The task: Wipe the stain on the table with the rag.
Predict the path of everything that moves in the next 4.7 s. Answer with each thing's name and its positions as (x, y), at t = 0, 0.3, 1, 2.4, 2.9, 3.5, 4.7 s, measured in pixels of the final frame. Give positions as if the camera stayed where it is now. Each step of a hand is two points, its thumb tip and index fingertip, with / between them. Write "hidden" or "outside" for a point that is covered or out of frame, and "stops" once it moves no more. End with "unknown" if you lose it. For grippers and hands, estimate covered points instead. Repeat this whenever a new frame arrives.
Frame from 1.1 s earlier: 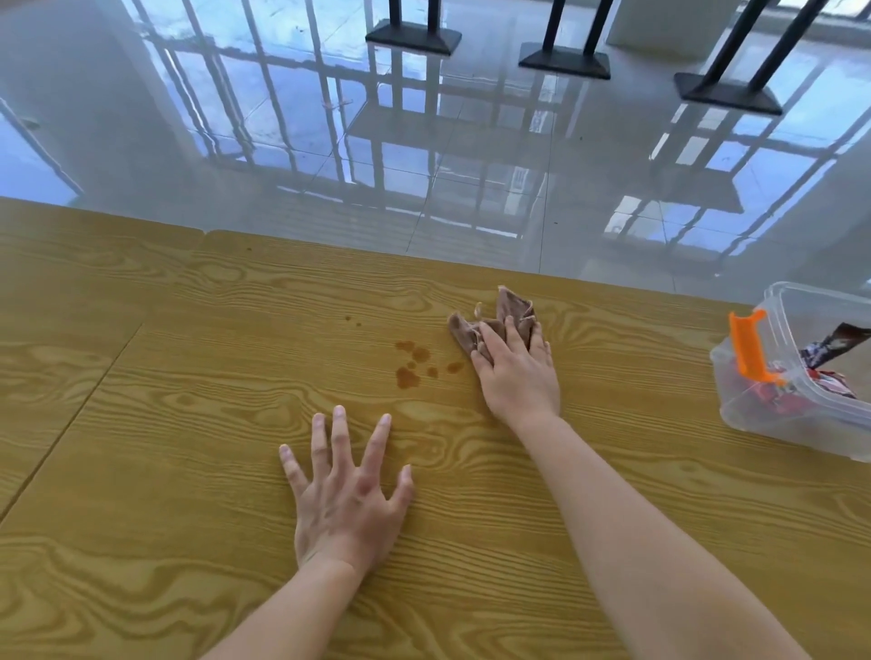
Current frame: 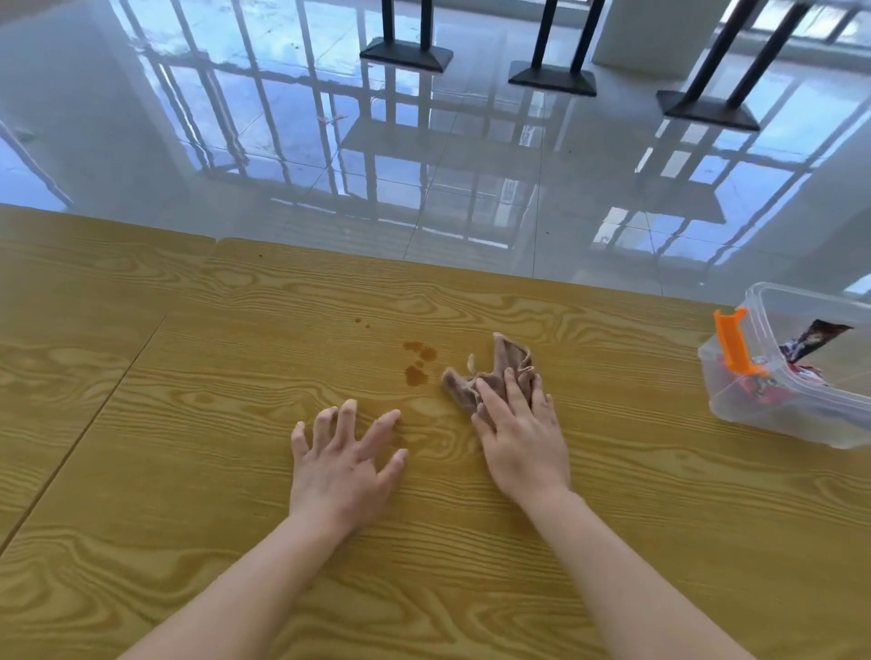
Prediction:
brown rag: (493, 377) (519, 357) (444, 375) (496, 342) (505, 332) (429, 317) (323, 340)
left hand: (400, 447)/(389, 400) (340, 429)/(326, 380) (339, 429)/(324, 381) (340, 430)/(324, 383) (339, 430)/(324, 384) (323, 423)/(316, 387) (308, 422)/(288, 394)
right hand: (481, 410)/(486, 375) (506, 386)/(517, 360) (432, 412)/(443, 382) (484, 365)/(500, 344) (489, 353)/(503, 330) (408, 340)/(417, 314) (324, 369)/(320, 343)

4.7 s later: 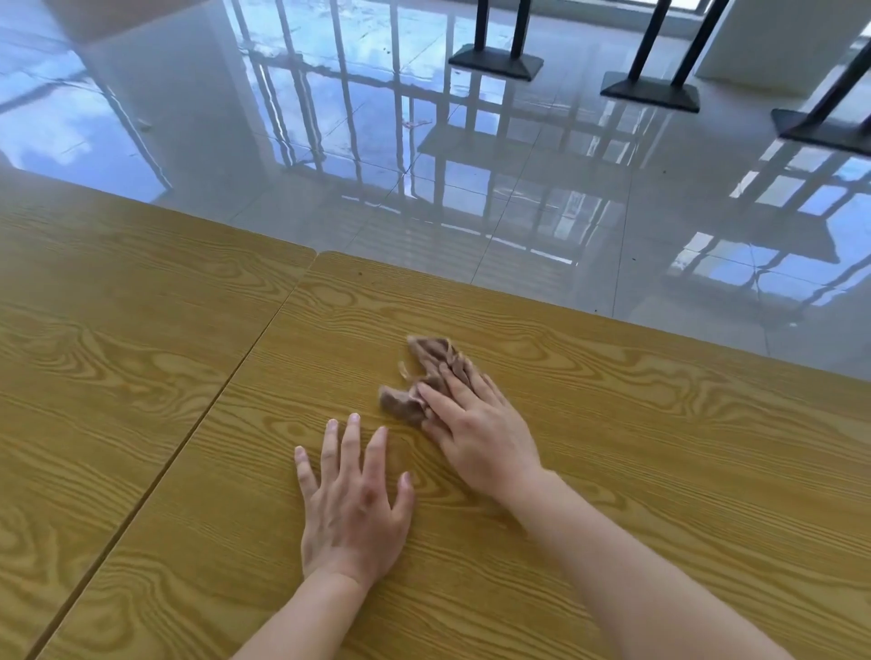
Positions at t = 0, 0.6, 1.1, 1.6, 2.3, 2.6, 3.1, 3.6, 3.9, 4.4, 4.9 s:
brown rag: (427, 381) (504, 453) (465, 435) (377, 490) (327, 375) (321, 335) (324, 310) (361, 272) (326, 303) (313, 340) (317, 339)
left hand: (407, 476)/(382, 434) (408, 475)/(383, 435) (394, 470)/(389, 425) (376, 535)/(375, 476) (322, 399)/(325, 372) (314, 355)/(321, 325) (320, 321)/(331, 294) (352, 280)/(368, 257) (315, 314)/(330, 285) (299, 355)/(319, 324) (300, 349)/(298, 306)
right hand: (427, 416)/(422, 382) (517, 504)/(510, 457) (456, 480)/(463, 442) (407, 573)/(414, 501) (372, 396)/(353, 370) (364, 352)/(347, 327) (366, 324)/(352, 298) (384, 286)/(375, 256) (356, 318)/(342, 286) (348, 360)/(330, 322) (347, 353)/(354, 310)

